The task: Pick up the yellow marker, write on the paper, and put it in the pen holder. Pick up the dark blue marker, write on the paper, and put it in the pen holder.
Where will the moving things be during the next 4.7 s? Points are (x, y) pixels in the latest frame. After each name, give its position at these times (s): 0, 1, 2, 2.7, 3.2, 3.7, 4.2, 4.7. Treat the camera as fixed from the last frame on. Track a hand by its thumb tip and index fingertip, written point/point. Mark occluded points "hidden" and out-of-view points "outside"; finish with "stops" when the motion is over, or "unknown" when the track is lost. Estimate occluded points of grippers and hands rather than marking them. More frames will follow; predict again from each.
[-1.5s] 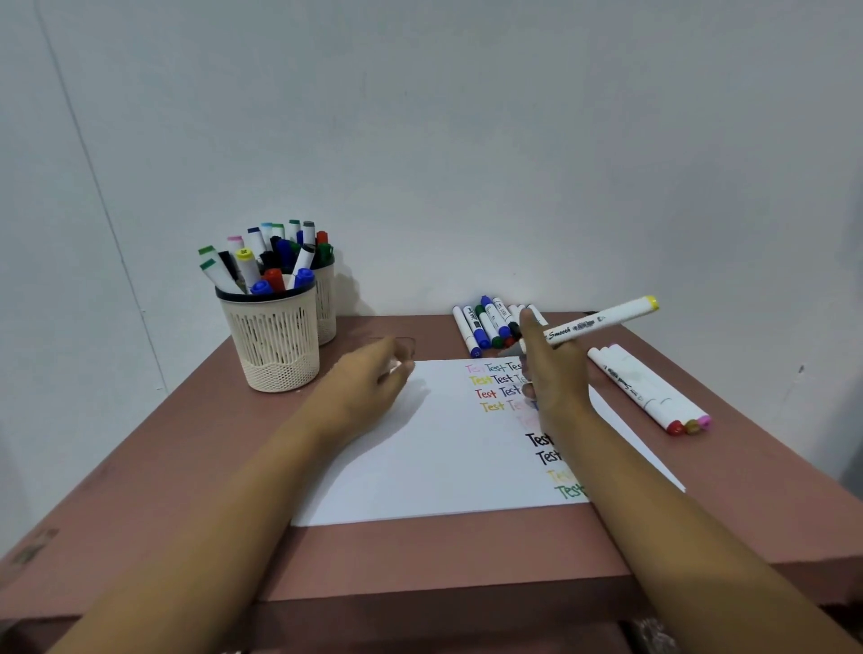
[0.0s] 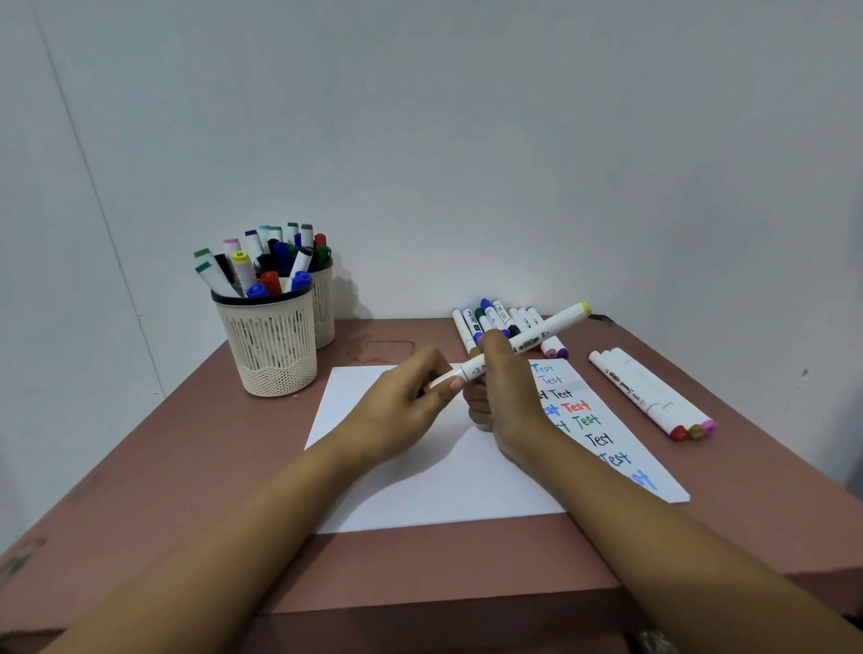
white marker with yellow ends: (512, 347) (381, 325) hidden (294, 266) stops
left hand: (459, 376)/(444, 391) (374, 283)/(360, 262) (279, 249)/(275, 242) (414, 383)/(404, 381) (411, 379)/(410, 377) (420, 366)/(420, 327) (435, 357)/(425, 361) (444, 364)/(425, 388)
right hand: (478, 347)/(492, 368) (474, 376)/(469, 367) (467, 378)/(463, 369) (467, 376)/(472, 375) (480, 352)/(480, 350) (491, 304)/(504, 334) (467, 307)/(454, 347) (446, 331)/(450, 358)

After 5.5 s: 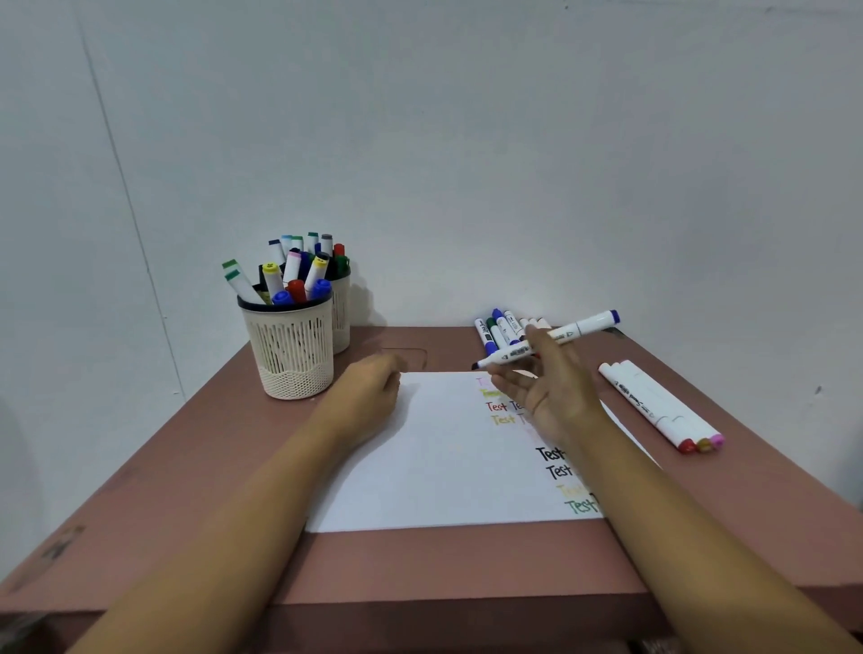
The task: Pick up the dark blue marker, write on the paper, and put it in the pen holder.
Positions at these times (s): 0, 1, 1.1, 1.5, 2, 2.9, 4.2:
slim white marker with dark blue ends: (546, 340) (559, 370) (562, 370) (563, 369) (557, 370) (569, 366) (589, 361)
left hand: (393, 371)/(405, 365) (402, 389)/(414, 385) (403, 389)/(413, 385) (402, 389)/(414, 383) (403, 388)/(414, 384) (404, 388)/(414, 382) (377, 382)/(395, 357)
right hand: (521, 327)/(516, 330) (514, 395)/(523, 396) (513, 393)/(522, 395) (513, 393)/(526, 396) (511, 395)/(523, 399) (521, 390)/(532, 394) (556, 348)/(554, 374)

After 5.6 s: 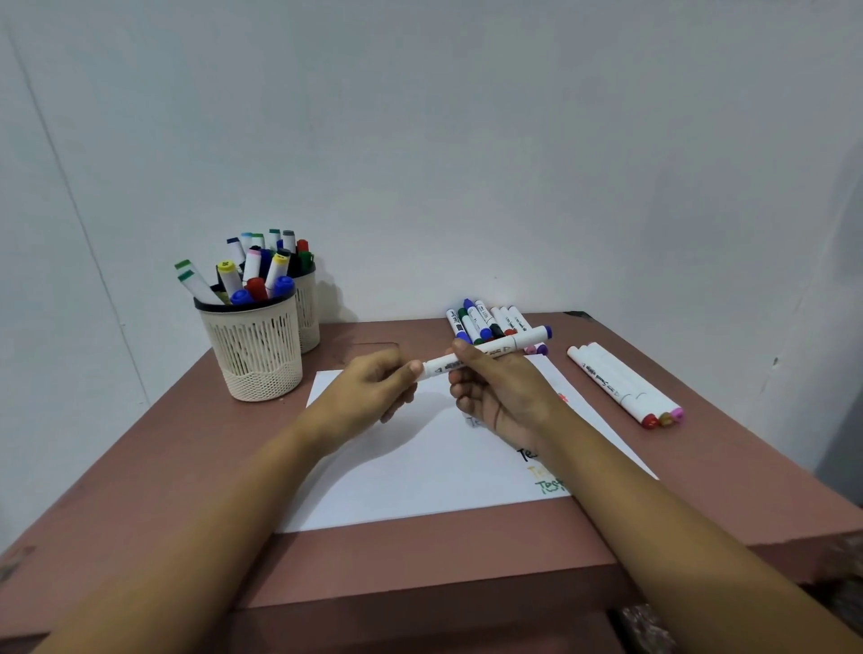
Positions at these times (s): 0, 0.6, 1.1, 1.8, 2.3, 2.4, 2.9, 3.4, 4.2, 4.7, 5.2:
slim white marker with dark blue ends: (479, 352) (473, 354) (469, 350) (450, 358) (430, 363) (429, 371) (437, 370) (628, 334) (635, 369) (640, 375) (640, 375)
left hand: (419, 361)/(411, 386) (421, 354)/(407, 382) (429, 351)/(432, 362) (427, 360)/(417, 367) (407, 357)/(375, 366) (408, 363)/(373, 373) (397, 355)/(371, 328) (387, 390)/(384, 373) (388, 389)/(385, 375) (389, 389)/(386, 375) (390, 389)/(381, 388)
right hand: (449, 342)/(447, 359) (448, 340)/(450, 358) (445, 334)/(445, 355) (461, 330)/(465, 352) (484, 325)/(492, 330) (467, 344)/(464, 341) (454, 378)/(449, 366) (630, 339)/(631, 345) (661, 375)/(667, 376) (621, 330)/(621, 344) (489, 322)/(493, 324)

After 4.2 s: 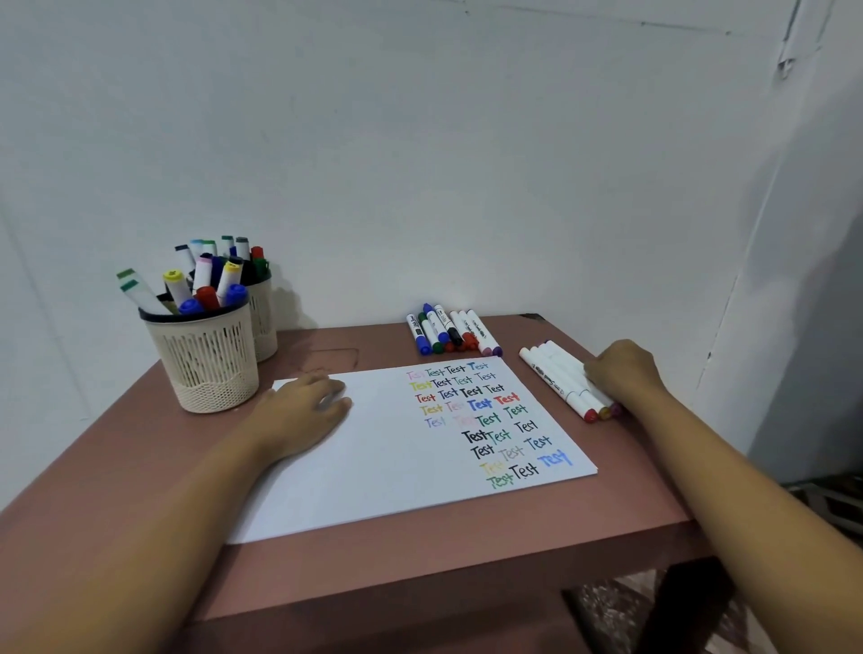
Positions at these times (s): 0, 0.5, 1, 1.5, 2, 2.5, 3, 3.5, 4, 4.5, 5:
thick white marker with blue cap: (436, 324) (436, 324) (436, 324) (428, 319) (413, 299) (386, 348) (393, 356) (395, 352) (400, 351) (393, 349) (397, 356)
left hand: (346, 395)/(345, 381) (348, 395)/(346, 380) (349, 395)/(340, 394) (347, 394)/(340, 396) (348, 367)/(340, 331) (361, 370)/(364, 350) (373, 368)/(352, 387) (374, 370)/(366, 360) (396, 373)/(359, 393) (373, 359)/(365, 357) (390, 366)/(375, 379)
right hand: (605, 372)/(609, 373) (567, 332)/(569, 345) (446, 326)/(451, 328) (445, 322)/(446, 321) (444, 284)/(438, 291) (404, 319)/(396, 340) (388, 338)/(387, 355) (396, 309)/(396, 354) (407, 325)/(420, 348) (400, 317)/(390, 353) (413, 325)/(403, 356)

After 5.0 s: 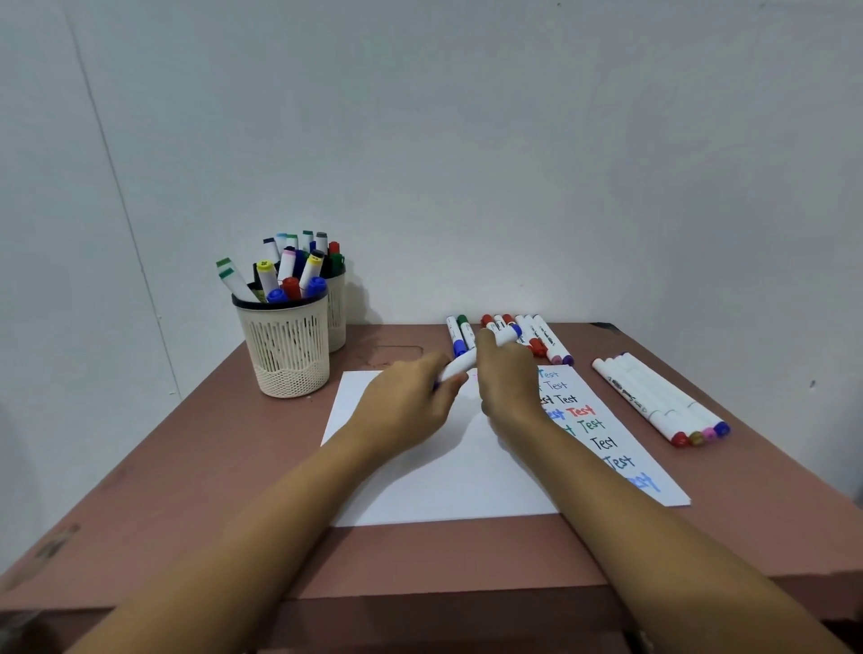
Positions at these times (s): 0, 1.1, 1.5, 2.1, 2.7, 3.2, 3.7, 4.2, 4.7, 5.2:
thick white marker with blue cap: (472, 357) (553, 358) (558, 380) (551, 385) (559, 384) (554, 385) (556, 384) (560, 386) (561, 384) (571, 381)
left hand: (462, 367)/(446, 379) (412, 394)/(408, 395) (410, 394)/(409, 393) (410, 393)/(409, 390) (409, 393)/(409, 393) (409, 393)/(409, 393) (409, 393)/(409, 394) (408, 394)/(409, 392) (410, 392)/(406, 389) (391, 372)/(381, 387)
right hand: (486, 326)/(475, 358) (518, 368)/(519, 374) (517, 401)/(527, 406) (514, 406)/(519, 416) (517, 402)/(528, 411) (513, 405)/(530, 417) (515, 400)/(535, 411) (520, 400)/(536, 409) (520, 400)/(537, 410) (536, 393)/(540, 396)

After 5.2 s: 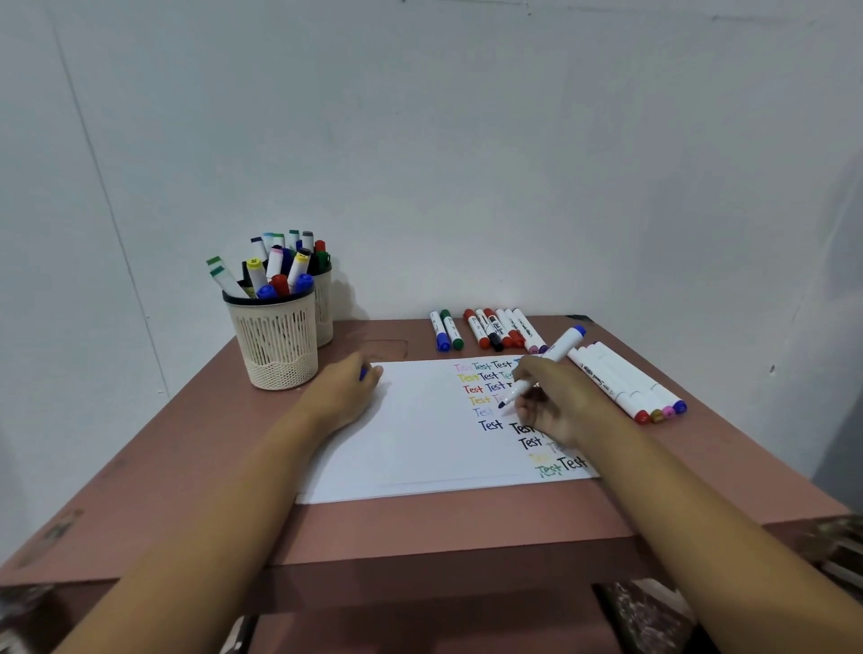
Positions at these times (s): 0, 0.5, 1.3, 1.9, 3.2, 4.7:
thick white marker with blue cap: (543, 365) (505, 306) (449, 339) (451, 335) (463, 337) (258, 227)
left hand: (377, 363)/(368, 378) (390, 336)/(382, 361) (422, 373)/(409, 343) (422, 345)/(420, 374) (418, 317)/(421, 363) (253, 170)/(239, 157)
right hand: (512, 378)/(516, 380) (475, 314)/(477, 320) (427, 343)/(431, 350) (428, 331)/(434, 343) (464, 320)/(474, 340) (427, 386)/(430, 368)

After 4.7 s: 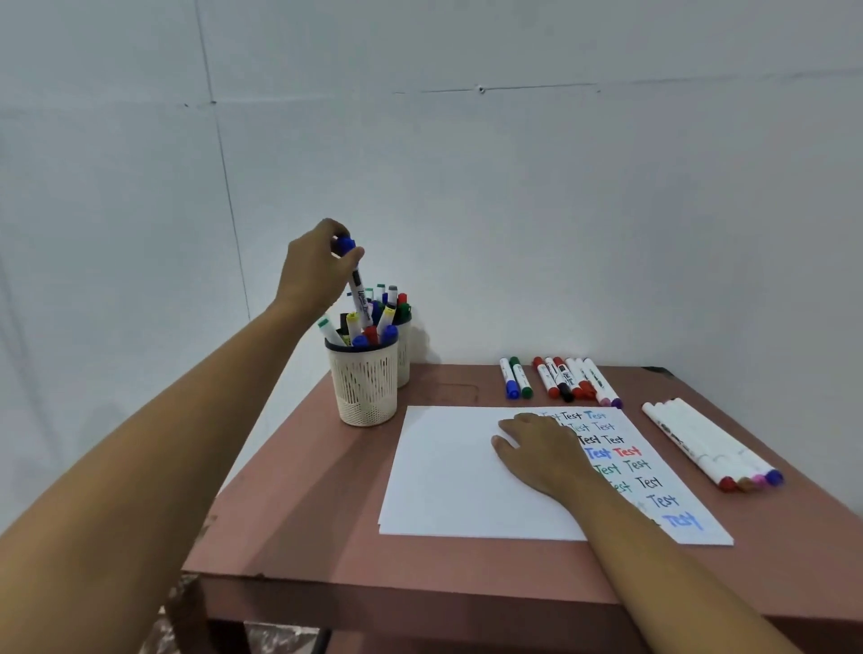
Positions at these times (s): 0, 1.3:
left hand: (357, 244)/(347, 233) (469, 418)/(463, 412)

